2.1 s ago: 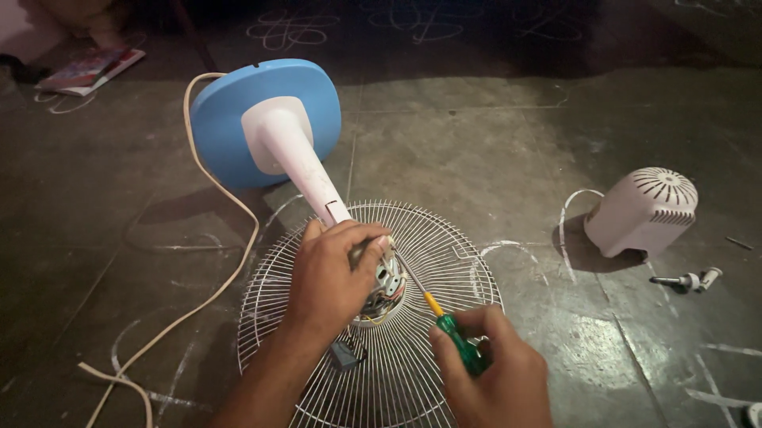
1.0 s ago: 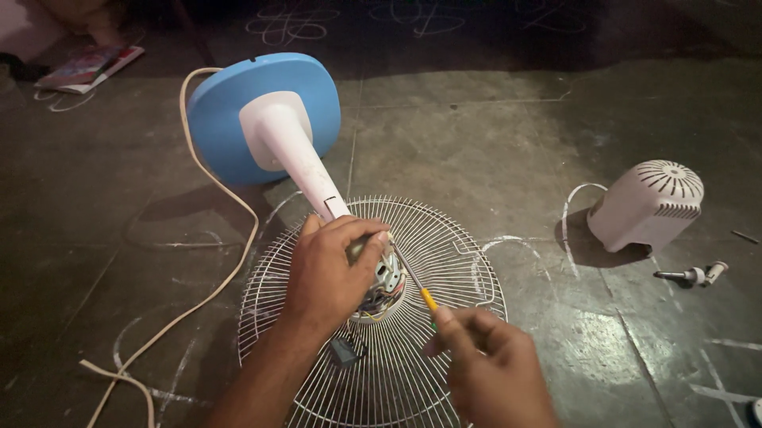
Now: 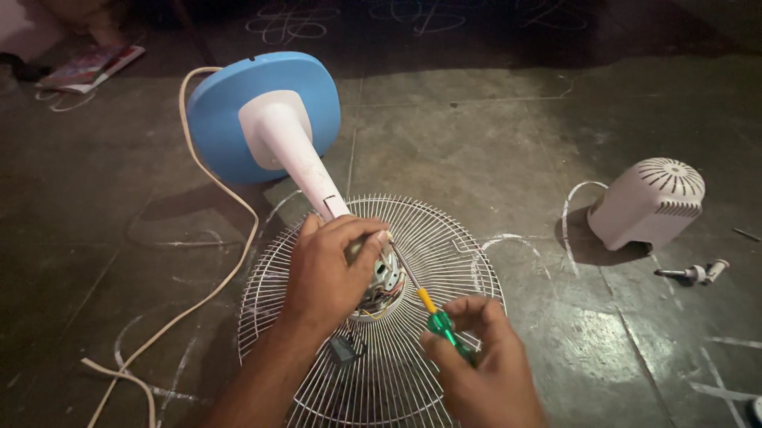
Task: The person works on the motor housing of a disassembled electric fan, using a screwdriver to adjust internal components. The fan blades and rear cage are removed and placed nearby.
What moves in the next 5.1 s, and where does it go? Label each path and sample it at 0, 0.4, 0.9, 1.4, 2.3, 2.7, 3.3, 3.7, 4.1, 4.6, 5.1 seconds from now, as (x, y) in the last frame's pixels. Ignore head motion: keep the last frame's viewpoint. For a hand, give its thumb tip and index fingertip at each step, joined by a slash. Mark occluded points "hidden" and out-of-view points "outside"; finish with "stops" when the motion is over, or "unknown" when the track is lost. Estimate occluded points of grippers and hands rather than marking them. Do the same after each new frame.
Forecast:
left hand: (382, 239)/(383, 228) (388, 238)/(381, 228) (382, 239)/(383, 225) (371, 240)/(368, 224) (365, 248)/(366, 225) (365, 247)/(366, 224) (368, 246)/(367, 226) (367, 246)/(369, 225) (369, 247)/(368, 227) (369, 246)/(369, 228) (385, 243)/(371, 229)
right hand: (431, 329)/(446, 310) (427, 331)/(441, 320) (431, 331)/(445, 308) (434, 317)/(424, 320) (444, 341)/(452, 320) (433, 333)/(450, 315) (438, 328)/(449, 311) (433, 325)/(449, 317) (439, 329)/(454, 313) (449, 315)/(447, 320) (433, 326)/(451, 304)

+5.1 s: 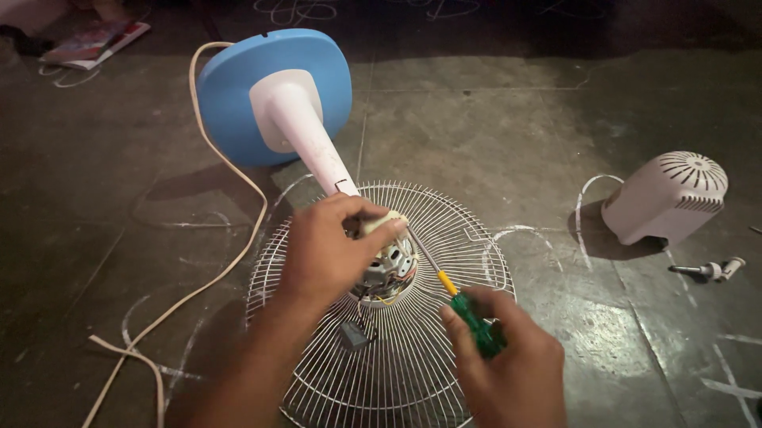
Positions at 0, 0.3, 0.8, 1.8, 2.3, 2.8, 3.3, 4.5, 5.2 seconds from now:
left hand: (401, 228)/(386, 214) (403, 225)/(386, 212) (402, 223)/(392, 201) (398, 223)/(392, 203) (400, 225)/(394, 204) (405, 225)/(391, 206) (404, 222)/(392, 206) (387, 217)/(387, 204) (388, 246)/(386, 205)
right hand: (448, 315)/(467, 294) (450, 315)/(465, 295) (449, 311)/(460, 297) (445, 312)/(459, 291) (459, 305)/(445, 303) (444, 307)/(460, 301) (440, 317)/(455, 302) (442, 312)/(460, 295) (456, 285)/(451, 292)

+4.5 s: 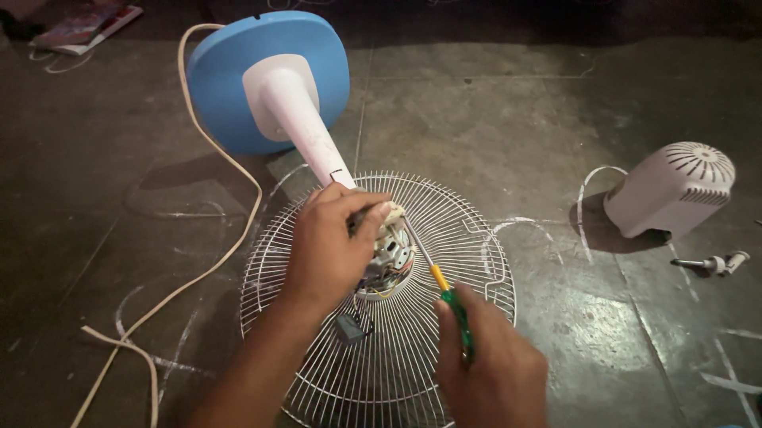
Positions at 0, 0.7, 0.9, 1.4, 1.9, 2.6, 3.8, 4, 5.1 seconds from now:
green-handled screwdriver: (444, 288) (456, 281) (479, 290) (615, 314) (604, 308) stops
small metal pin: (758, 222) (758, 222) (758, 222) (758, 222) (758, 222) (758, 222) (758, 222) (758, 222) (759, 255)
left hand: (385, 211)/(385, 197) (385, 240)/(384, 198) (381, 236)/(382, 199) (379, 231)/(376, 204) (365, 243)/(378, 195) (363, 219)/(339, 146) outside outside/(761, 203) (742, 267)/(741, 247)
right hand: (440, 308)/(458, 290) (455, 281)/(449, 288) (477, 299)/(479, 301) (613, 328)/(619, 316) (615, 344)/(612, 315) (609, 312)/(638, 300) outside (761, 246)/outside outside

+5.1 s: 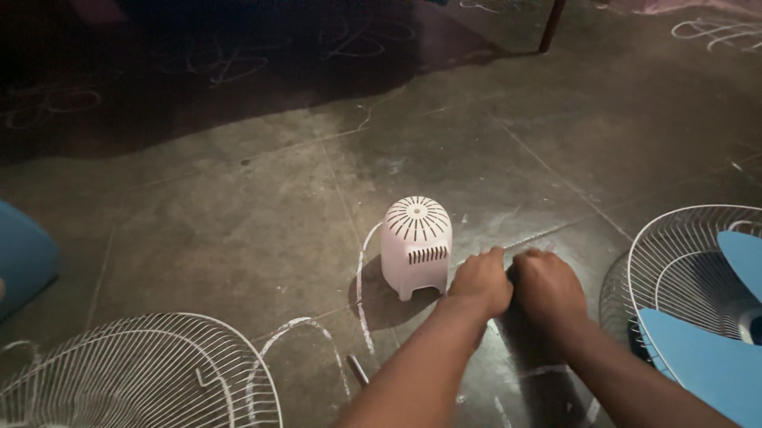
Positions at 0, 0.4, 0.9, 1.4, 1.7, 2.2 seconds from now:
small metal pin: (506, 271) (501, 289) (382, 350) outside outside outside
left hand: (499, 282)/(498, 260) (482, 295)/(474, 275) (330, 386)/(345, 349) outside outside outside
right hand: (517, 279)/(517, 274) (513, 292)/(516, 276) (405, 372)/(393, 346) outside outside outside

